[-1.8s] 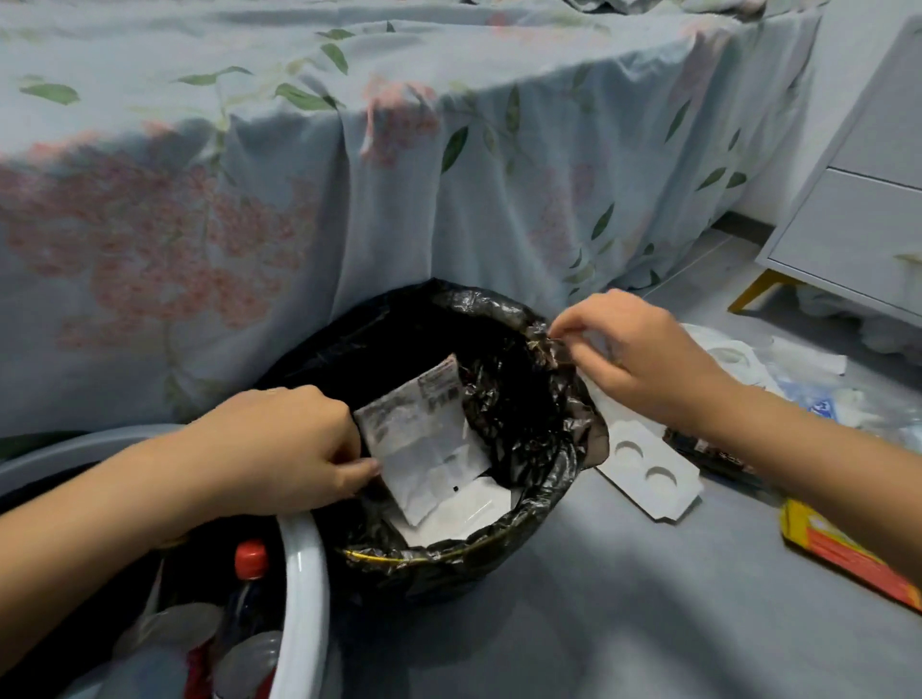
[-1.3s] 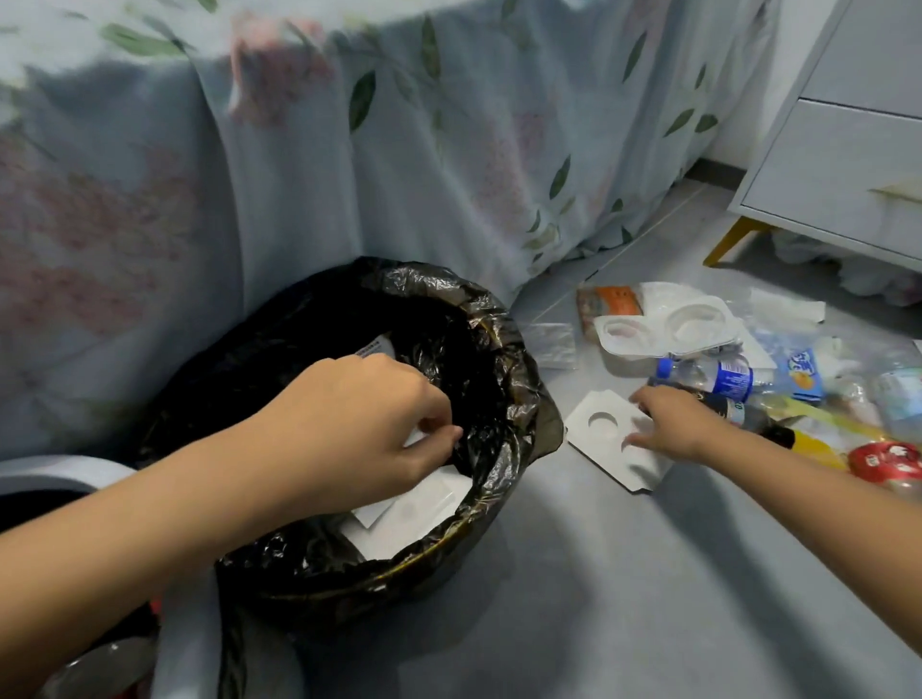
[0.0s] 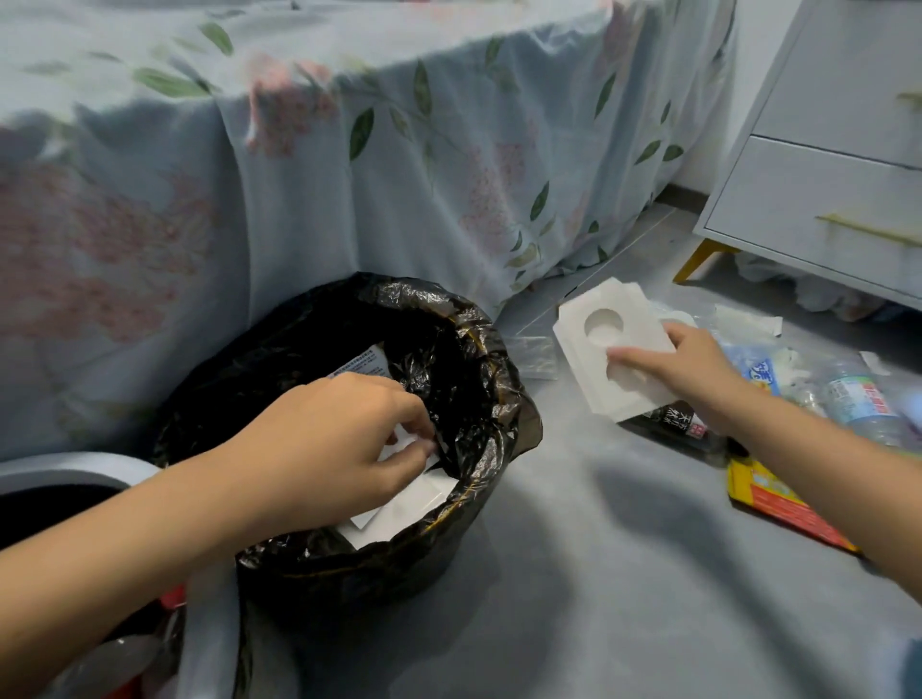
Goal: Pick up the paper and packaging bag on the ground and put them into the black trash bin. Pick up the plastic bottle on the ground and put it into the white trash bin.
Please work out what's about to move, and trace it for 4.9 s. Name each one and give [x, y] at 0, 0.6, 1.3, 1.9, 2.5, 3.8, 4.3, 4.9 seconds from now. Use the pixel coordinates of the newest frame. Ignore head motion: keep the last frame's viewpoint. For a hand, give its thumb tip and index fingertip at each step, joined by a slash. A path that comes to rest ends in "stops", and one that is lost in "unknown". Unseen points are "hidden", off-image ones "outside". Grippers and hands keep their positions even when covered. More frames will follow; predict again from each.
white paper insert with two round holes: [614, 350] [432, 405] [328, 493] [321, 481] [315, 470] stops
black soda water bottle: [684, 428] [684, 428] [684, 428] [678, 420] [671, 417] [542, 476] hidden hidden
left hand: [442, 441]/[439, 429] [410, 367]/[410, 329] [344, 446]/[331, 412] [543, 456]/[497, 416] [517, 464]/[490, 436] [537, 543]/[523, 394] [144, 442]/[160, 371] outside
right hand: [607, 348]/[618, 334] [424, 412]/[417, 384] [558, 394]/[558, 405] [713, 457]/[695, 427] [668, 445]/[695, 404] [540, 476]/[497, 392] [294, 419]/[308, 413] [269, 588]/[303, 559]

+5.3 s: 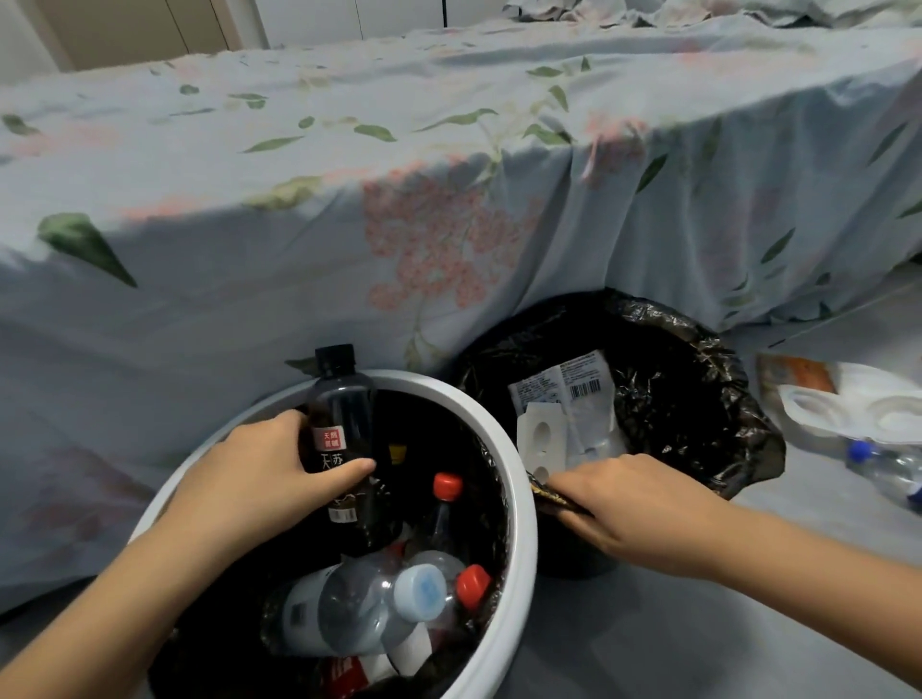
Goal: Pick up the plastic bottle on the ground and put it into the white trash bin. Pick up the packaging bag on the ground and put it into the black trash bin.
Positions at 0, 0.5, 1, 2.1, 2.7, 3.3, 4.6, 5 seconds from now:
black soda water bottle: [346, 450] [390, 475] [380, 491] hidden hidden hidden hidden hidden
large yellow packaging bag: outside outside outside outside outside outside outside [766, 332]
left hand: [379, 459]/[319, 451] [412, 513]/[371, 468] [398, 519]/[379, 476] outside [918, 580]/[897, 558] outside [822, 378]/[780, 385] [654, 300]/[660, 291]
right hand: [542, 502]/[550, 492] [542, 501]/[550, 491] [541, 502]/[547, 489] outside outside outside outside [798, 296]/[770, 282]

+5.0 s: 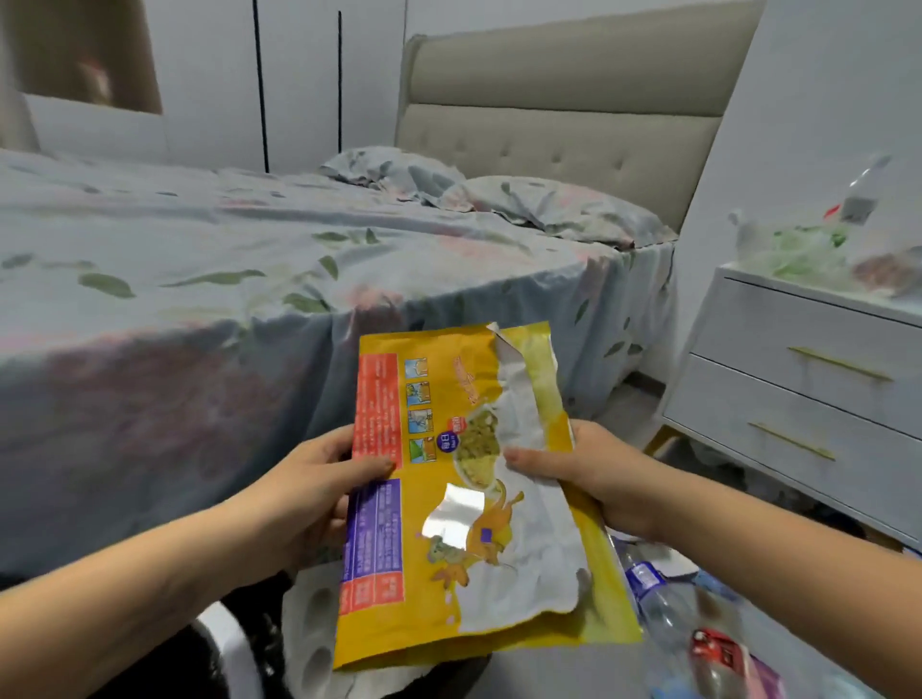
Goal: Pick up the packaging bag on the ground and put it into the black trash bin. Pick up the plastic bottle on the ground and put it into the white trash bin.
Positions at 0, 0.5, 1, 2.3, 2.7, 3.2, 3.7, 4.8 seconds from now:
large yellow packaging bag: [468, 497] [437, 559] [438, 559] [401, 586] [398, 604] [393, 605] [378, 578] [378, 578]
red-label bottle with yellow cap: [720, 656] [720, 656] [720, 656] [720, 656] [720, 656] [720, 656] [720, 656] [718, 676]
left hand: [401, 459]/[411, 446] [377, 508]/[382, 491] [345, 505]/[361, 518] [319, 617]/[282, 616] [319, 616]/[283, 600] [324, 610]/[269, 609] [377, 501]/[347, 510] outside/[607, 679]
right hand: [506, 451]/[493, 435] [512, 511]/[484, 484] [533, 473]/[468, 503] [402, 545]/[387, 522] [420, 553]/[410, 519] [387, 551]/[410, 507] [538, 481]/[526, 480] [734, 679]/[683, 629]

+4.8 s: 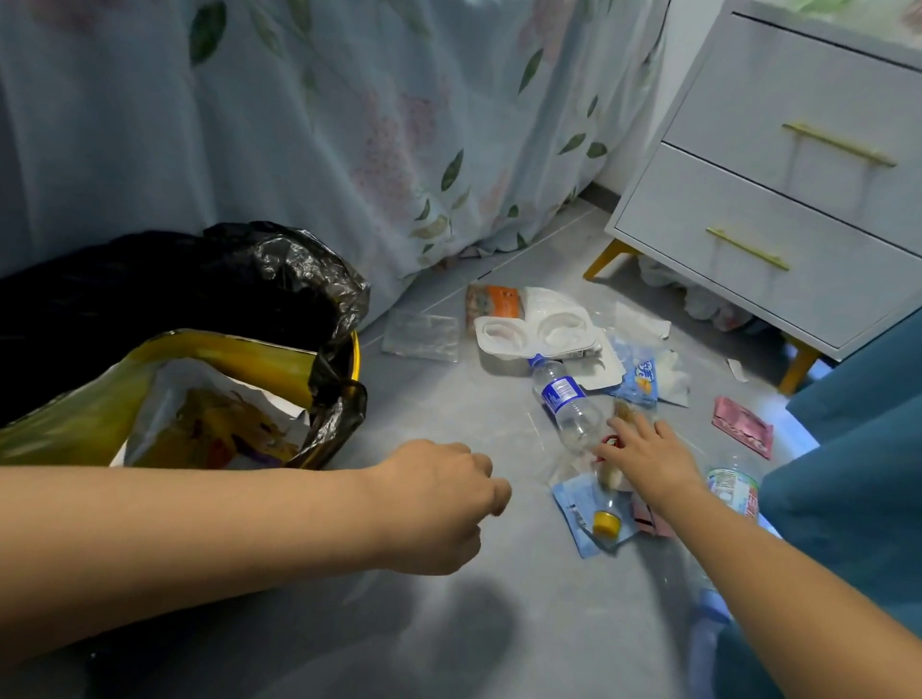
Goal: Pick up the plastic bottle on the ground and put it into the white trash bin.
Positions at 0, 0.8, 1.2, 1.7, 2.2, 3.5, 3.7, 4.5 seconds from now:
red-label bottle with yellow cap: [617, 473] [556, 440] [505, 452] [509, 449] [508, 443] hidden hidden hidden
water bottle with mountain label and blue cap: [732, 497] [732, 497] [732, 497] [732, 497] [715, 540] hidden hidden hidden
left hand: [477, 514]/[496, 491] [522, 494]/[489, 413] [552, 472]/[525, 456] [546, 471]/[525, 447] [543, 448]/[519, 433] unknown
right hand: [631, 474]/[592, 436] [535, 426]/[555, 391] [540, 380]/[502, 400] [745, 537]/[679, 459] [733, 558]/[678, 500] [386, 307]/[363, 333] [187, 345]/[239, 355] unknown

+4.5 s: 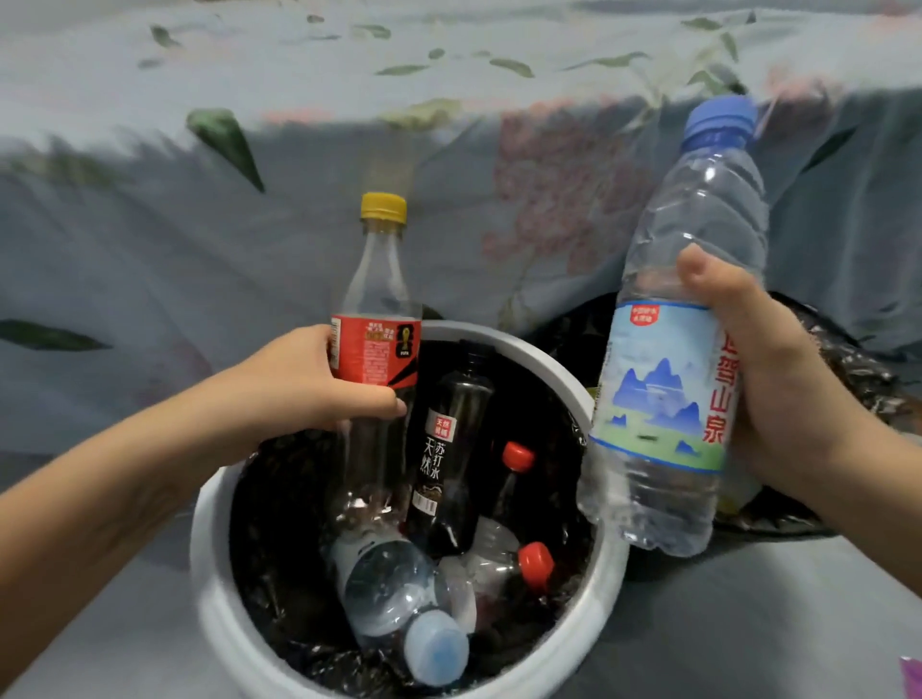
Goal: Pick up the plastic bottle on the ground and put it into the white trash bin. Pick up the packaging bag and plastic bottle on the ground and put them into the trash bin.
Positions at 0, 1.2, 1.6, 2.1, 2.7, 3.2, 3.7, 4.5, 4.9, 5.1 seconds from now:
red-label bottle with yellow cap: [375, 382] [389, 390] [350, 380] [337, 388] [333, 382] [407, 464] hidden hidden hidden hidden
water bottle with mountain label and blue cap: [674, 339] [502, 425] [491, 408] [487, 428] [482, 430] [468, 456] stops
left hand: [409, 412]/[396, 380] [417, 392]/[386, 382] [413, 455]/[362, 453] [409, 480]/[385, 452] [426, 492]/[413, 457] [778, 395]/[714, 369] outside [904, 688]/[902, 663] outside outside
right hand: [681, 262]/[639, 284] [452, 408]/[491, 324] [447, 425]/[487, 316] [451, 415]/[499, 329] [453, 395]/[494, 321] [783, 431]/[777, 405] outside outside outside outside

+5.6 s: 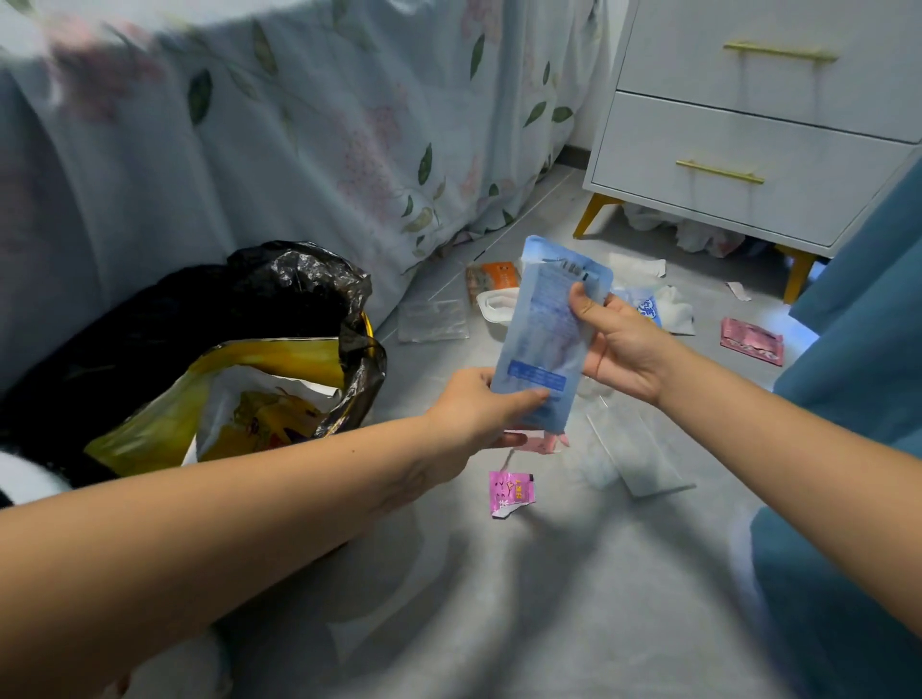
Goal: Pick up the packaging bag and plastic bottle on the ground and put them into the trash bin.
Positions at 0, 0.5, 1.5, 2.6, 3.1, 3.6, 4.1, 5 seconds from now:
light blue pouch with pink wrapper: [549, 336] [478, 291] [246, 394] [238, 467] [238, 467] [238, 467] [238, 467] hidden
small magenta wrapper: [510, 491] [510, 491] [498, 492] [502, 510] [408, 255] [214, 350] [275, 465] hidden
left hand: [547, 396]/[544, 392] [480, 354]/[491, 340] [209, 450]/[184, 406] [248, 402]/[250, 399] [250, 426]/[255, 422] [258, 433]/[256, 433] [257, 419]/[240, 434] [387, 398]/[373, 391]
right hand: [567, 286]/[551, 281] [555, 239]/[499, 268] [516, 473]/[510, 470] [509, 517]/[517, 505] [419, 271]/[426, 273] [240, 360]/[275, 343] [396, 249]/[390, 245] [601, 460]/[651, 439]

